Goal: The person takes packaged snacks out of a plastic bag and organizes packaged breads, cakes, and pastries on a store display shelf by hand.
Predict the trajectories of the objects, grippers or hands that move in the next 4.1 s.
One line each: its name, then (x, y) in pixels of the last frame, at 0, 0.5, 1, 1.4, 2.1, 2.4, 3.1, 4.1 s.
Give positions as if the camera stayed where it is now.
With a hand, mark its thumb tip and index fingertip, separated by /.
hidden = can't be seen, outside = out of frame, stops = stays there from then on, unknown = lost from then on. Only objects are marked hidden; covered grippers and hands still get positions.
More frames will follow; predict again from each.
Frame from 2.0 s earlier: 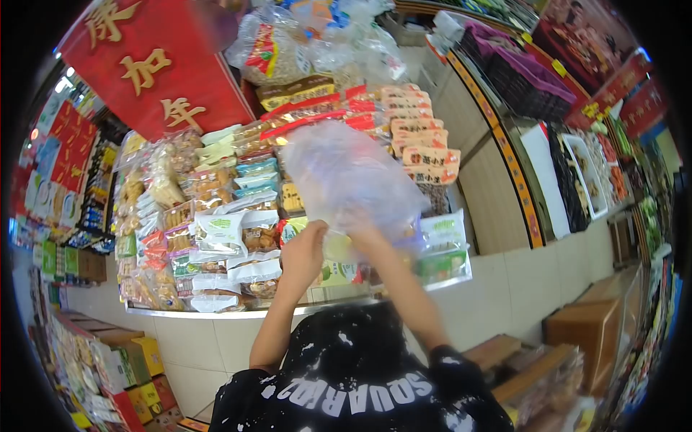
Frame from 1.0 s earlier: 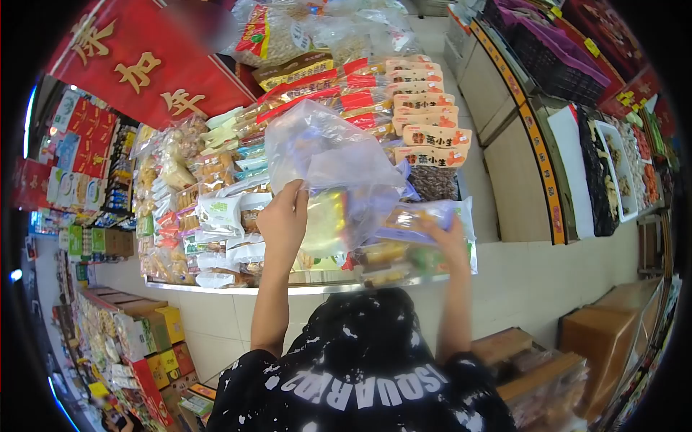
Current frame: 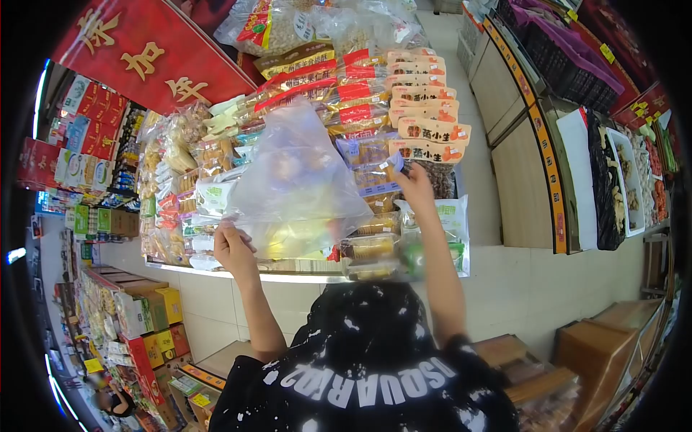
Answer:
translucent plastic bag: (294, 178) (310, 173) (319, 164) (303, 169) (299, 170) (303, 164) (262, 170) (164, 194)
purple cake packet: (377, 177) (401, 187) (351, 194) hidden hidden hidden hidden hidden
purple cake packet: (364, 150) (364, 150) (364, 150) (364, 150) (346, 138) (420, 138) (225, 181) hidden
left hand: (229, 222)/(241, 220) (285, 226)/(271, 207) (316, 212)/(314, 195) (275, 210)/(274, 196) (271, 221)/(266, 209) (261, 196)/(256, 190) (226, 213)/(230, 201) (130, 188)/(128, 179)
right hand: (404, 171)/(413, 164) (402, 193)/(430, 179) (362, 189)/(372, 177) (374, 182)/(362, 186) (350, 140)/(356, 128) (467, 146)/(470, 134) (243, 188)/(242, 176) (165, 236)/(165, 226)

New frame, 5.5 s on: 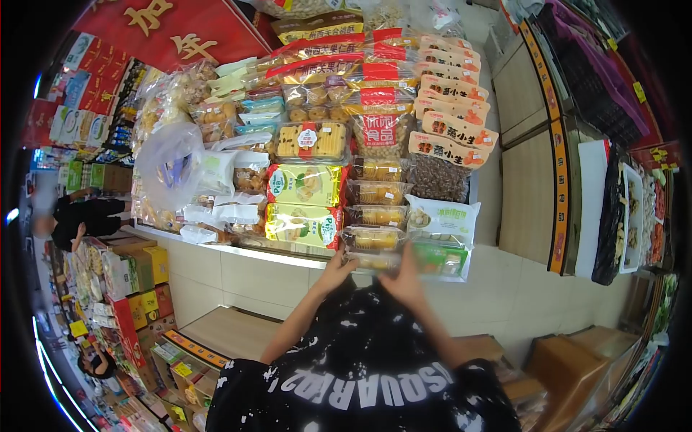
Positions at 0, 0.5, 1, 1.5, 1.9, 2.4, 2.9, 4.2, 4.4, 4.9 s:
clear and brown bread pack: (373, 261) (374, 256) (387, 253) (293, 212) stops
clear and brown bread pack: (374, 240) (375, 236) (383, 232) (302, 176) stops
clear and brown bread pack: (375, 216) (375, 216) (375, 216) (375, 216) (375, 216) (376, 222) (378, 218) (230, 175) (237, 176) (237, 174)
clear and brown bread pack: (377, 193) (377, 193) (377, 193) (377, 193) (377, 193) (377, 193) (378, 192) (238, 155) (243, 152) (243, 151)
left hand: (356, 259)/(348, 240) (363, 248)/(351, 228) (365, 255)/(350, 226) (259, 189)/(269, 192) (300, 229)/(288, 213) (370, 234)/(351, 216) (367, 211)/(359, 199) (202, 157)/(201, 155) (206, 162)/(204, 161) (361, 177)/(365, 162)
right hand: (388, 271)/(413, 240) (387, 265)/(400, 250) (396, 268)/(408, 244) (311, 197)/(324, 195) (391, 218)/(407, 201) (394, 232)/(399, 222) (396, 219)/(402, 207) (244, 153)/(259, 145) (238, 150)/(259, 140) (381, 182)/(393, 180)

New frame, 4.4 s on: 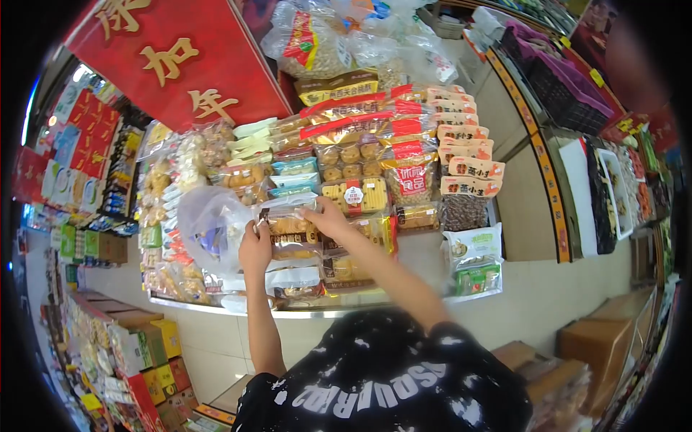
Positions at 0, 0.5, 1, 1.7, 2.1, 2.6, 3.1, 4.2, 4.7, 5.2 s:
clear and brown bread pack: (348, 270) (348, 270) (348, 270) (348, 270) (348, 270) (348, 270) (348, 270) (356, 276) (361, 275) (323, 246)
clear and brown bread pack: (417, 217) (424, 213) (423, 227) (383, 182) (283, 173) (290, 169) stops
left hand: (265, 225)/(256, 225) (419, 222)/(418, 209) (425, 222)/(422, 213) (379, 194)/(380, 162) (277, 162)/(280, 154) (335, 192)/(337, 179) (340, 303)/(342, 298) (335, 293)/(353, 286) (340, 297)/(329, 288) (315, 273)/(295, 256)
right hand: (301, 211)/(314, 200) (427, 224)/(432, 221) (427, 245)/(429, 236) (404, 207)/(426, 183) (345, 200)/(343, 195) (402, 223)/(400, 225) (402, 260)/(400, 259) (392, 282)/(392, 271) (393, 286)/(398, 270) (353, 254)/(361, 233)

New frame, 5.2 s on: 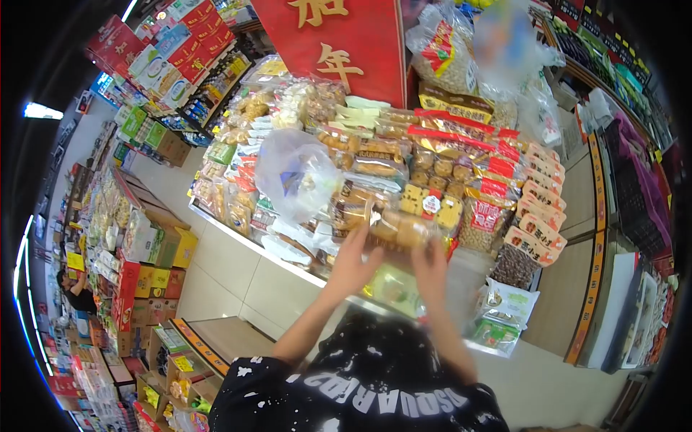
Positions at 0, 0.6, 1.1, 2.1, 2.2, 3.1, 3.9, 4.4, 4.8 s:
clear and brown bread pack: (395, 230) (366, 218) (364, 192) (330, 162) stops
clear and brown bread pack: (419, 236) (419, 236) (419, 236) (417, 237) (417, 236) (360, 207) stops
green and yellow snack packet: hidden hidden hidden hidden hidden (422, 228) (433, 249) (464, 260) (470, 262)
green and yellow snack packet: (394, 289) (394, 289) (394, 289) (394, 289) (394, 289) (406, 282) (410, 293) stops
left hand: (378, 249)/(366, 226) (327, 217)/(323, 197) (344, 201)/(330, 179) (398, 240)/(393, 217) (400, 244)/(397, 224) (394, 257)/(399, 238) (412, 243)/(400, 227) (439, 242)/(439, 250) (459, 243)/(455, 252)
right hand: (415, 251)/(429, 237) (410, 236)/(423, 227) (360, 206)/(386, 196) (419, 246)/(436, 239) (420, 248)/(439, 241) (464, 245)/(476, 245) (449, 259)/(461, 254) (474, 286)/(497, 281) (471, 275)/(463, 273)

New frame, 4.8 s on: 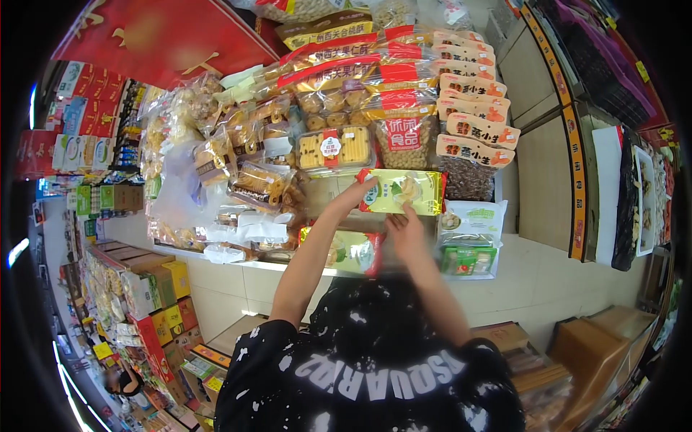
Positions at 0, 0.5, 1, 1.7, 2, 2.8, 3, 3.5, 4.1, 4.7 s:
green and yellow snack packet: (402, 191) (398, 192) (398, 192) (398, 192) (398, 192) (396, 197) (388, 211) (384, 216) stops
green and yellow snack packet: (344, 251) (334, 250) (342, 248) (397, 247) (398, 260) (393, 256) stops
clear box of yellow cookies: (334, 148) (334, 148) (334, 148) (334, 148) (334, 148) (334, 148) (334, 148) (334, 148) (336, 160) (337, 172)
left hand: (376, 178)/(381, 187) (307, 261)/(301, 250) (315, 245)/(316, 238) (368, 253)/(364, 241) (360, 250)/(360, 240) (362, 200)/(363, 192) (356, 212)/(359, 203) (320, 182)/(326, 184) (303, 176)/(312, 176) (299, 182)/(309, 181)
right hand: (406, 208)/(401, 206) (362, 256)/(374, 240) (369, 254)/(376, 242) (432, 250)/(427, 245) (444, 260)/(443, 253) (422, 179)/(441, 179) (408, 193)/(429, 184) (387, 170)/(404, 160) (361, 161)/(371, 162) (392, 116)/(397, 88)

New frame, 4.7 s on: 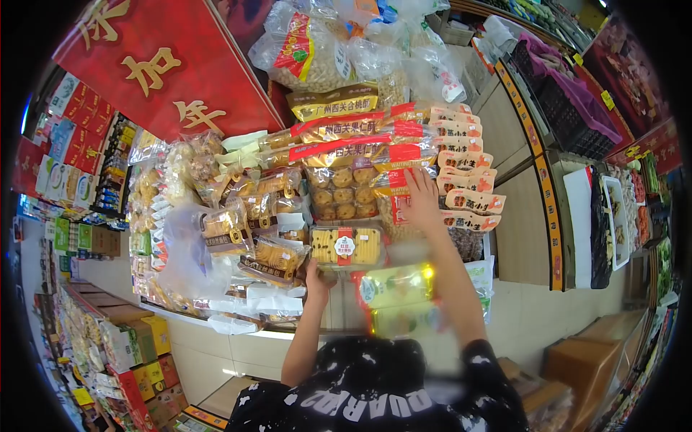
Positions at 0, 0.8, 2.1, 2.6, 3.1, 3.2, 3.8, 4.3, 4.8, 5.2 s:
green and yellow snack packet: (395, 285) (395, 285) (395, 285) (395, 285) (395, 285) (395, 285) (395, 285) (399, 286) (405, 284) (409, 290)
clear box of yellow cookies: (346, 246) (361, 243) (384, 247) (382, 251) (392, 247) (398, 245) (411, 244) stops
left hand: (313, 258)/(318, 255) (329, 250)/(329, 247) (347, 240)/(354, 245) (344, 246)/(347, 245) (359, 238)/(365, 244) (366, 236)/(373, 241) (375, 239)/(373, 239) (359, 279)/(371, 279) (363, 286)/(375, 282) (372, 291)/(382, 284)
right hand: (404, 197)/(410, 172) (416, 217)/(424, 201) (415, 218)/(405, 223) (423, 220)/(413, 219) (421, 227)/(416, 231) (421, 230)/(420, 232) (450, 267)/(455, 260) (495, 289)/(498, 286) (490, 299)/(491, 290) (495, 293)/(499, 287)

